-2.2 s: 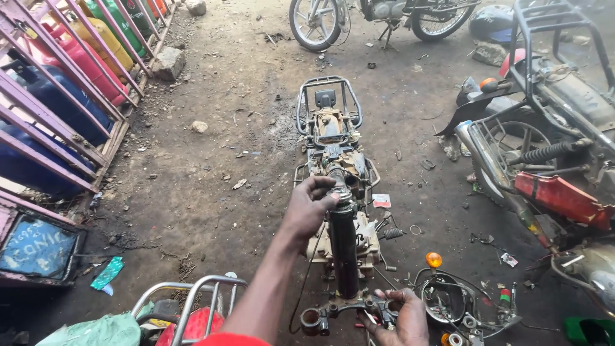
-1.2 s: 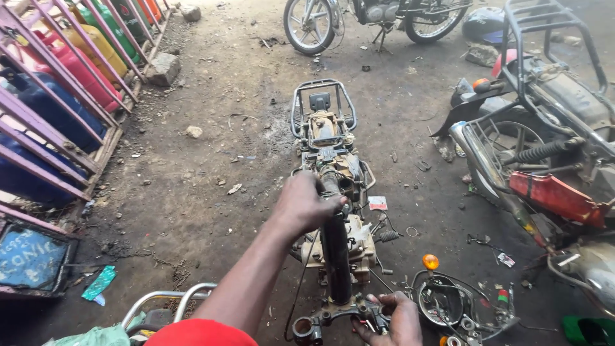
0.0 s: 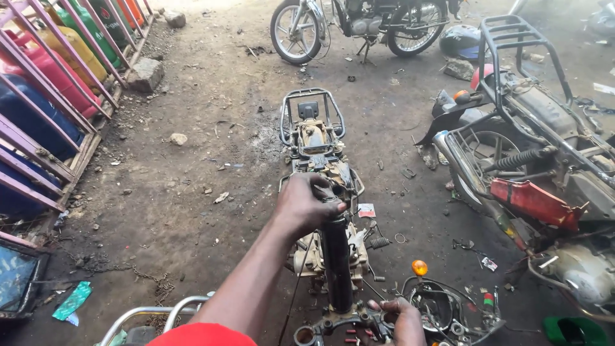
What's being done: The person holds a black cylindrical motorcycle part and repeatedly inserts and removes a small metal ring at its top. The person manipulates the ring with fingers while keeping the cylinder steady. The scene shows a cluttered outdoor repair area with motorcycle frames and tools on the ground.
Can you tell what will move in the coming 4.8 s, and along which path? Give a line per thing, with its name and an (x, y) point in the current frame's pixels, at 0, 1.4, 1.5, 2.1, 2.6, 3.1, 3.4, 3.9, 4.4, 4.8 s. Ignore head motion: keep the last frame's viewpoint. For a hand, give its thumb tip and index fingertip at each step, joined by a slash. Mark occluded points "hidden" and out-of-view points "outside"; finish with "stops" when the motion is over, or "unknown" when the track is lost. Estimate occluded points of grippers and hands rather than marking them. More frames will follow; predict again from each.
left hand: (343, 211)/(333, 190) (342, 322)/(338, 318) (329, 323)/(341, 326) (332, 308)/(340, 310) (345, 288)/(348, 295) unknown
right hand: (357, 316)/(350, 319) (332, 219)/(321, 206) (329, 221)/(326, 213) (311, 213)/(336, 207) (301, 212)/(332, 207) (305, 210)/(331, 205) (315, 201)/(342, 198) (317, 211)/(346, 208) (318, 213)/(346, 212) (318, 216)/(338, 212)

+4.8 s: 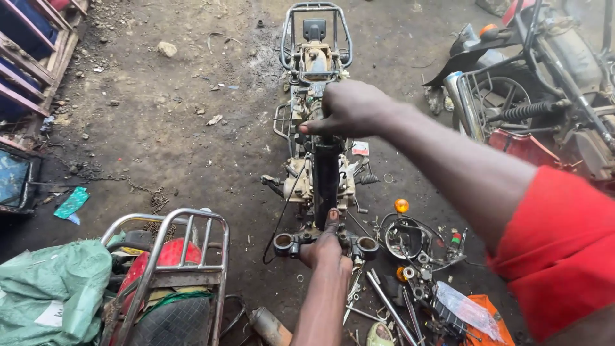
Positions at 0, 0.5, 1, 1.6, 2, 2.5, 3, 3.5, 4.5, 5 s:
left hand: (332, 225)/(322, 241) (339, 200)/(324, 235) (348, 198)/(320, 233) (325, 188)/(309, 238) (328, 200)/(312, 238) (335, 199)/(309, 239) (350, 205)/(312, 244) stops
right hand: (307, 136)/(329, 136) (304, 131)/(319, 135) (301, 131)/(331, 134) (317, 133)/(308, 129) (298, 129)/(324, 129) (301, 130)/(316, 132) (316, 123)/(308, 121) (305, 124)/(319, 121) (318, 130)/(313, 118) (315, 136)/(317, 115)

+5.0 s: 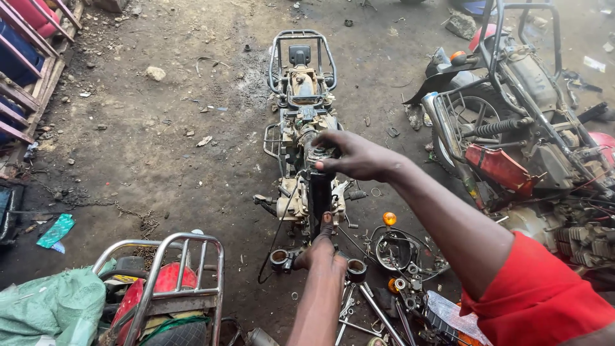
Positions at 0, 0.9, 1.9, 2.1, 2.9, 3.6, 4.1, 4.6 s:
left hand: (343, 224)/(312, 259) (348, 224)/(308, 263) (343, 224)/(316, 249) (339, 223)/(318, 245) (340, 204)/(300, 239) (346, 222)/(306, 262) (351, 223)/(310, 258) (342, 220)/(309, 261)
right hand: (313, 166)/(313, 147) (299, 164)/(320, 156) (310, 164)/(316, 154) (298, 160)/(327, 157) (327, 145)/(329, 141) (336, 158)/(323, 150) (343, 175)/(306, 157) (316, 160)/(298, 145)

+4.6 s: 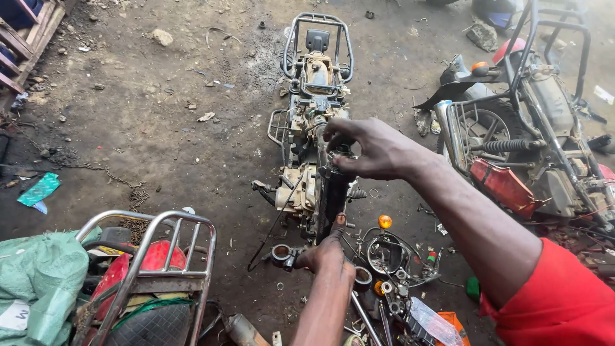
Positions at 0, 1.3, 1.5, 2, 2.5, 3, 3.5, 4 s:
black steering stem with fork yoke: (333, 206) (333, 206) (333, 207) (333, 207) (333, 206) (334, 204) (334, 206) (321, 214)
left hand: (350, 222)/(308, 260) (352, 225)/(308, 261) (355, 221)/(311, 260) (358, 221)/(307, 261) (353, 221)/(309, 258) (351, 220)/(311, 261) (351, 219)/(325, 251) (341, 229)/(321, 245)
right hand: (341, 159)/(323, 140) (352, 153)/(319, 138) (349, 152)/(322, 134) (348, 158)/(344, 137) (338, 162)/(337, 137) (340, 160)/(341, 139) (330, 160)/(351, 143) (323, 139)/(347, 132)

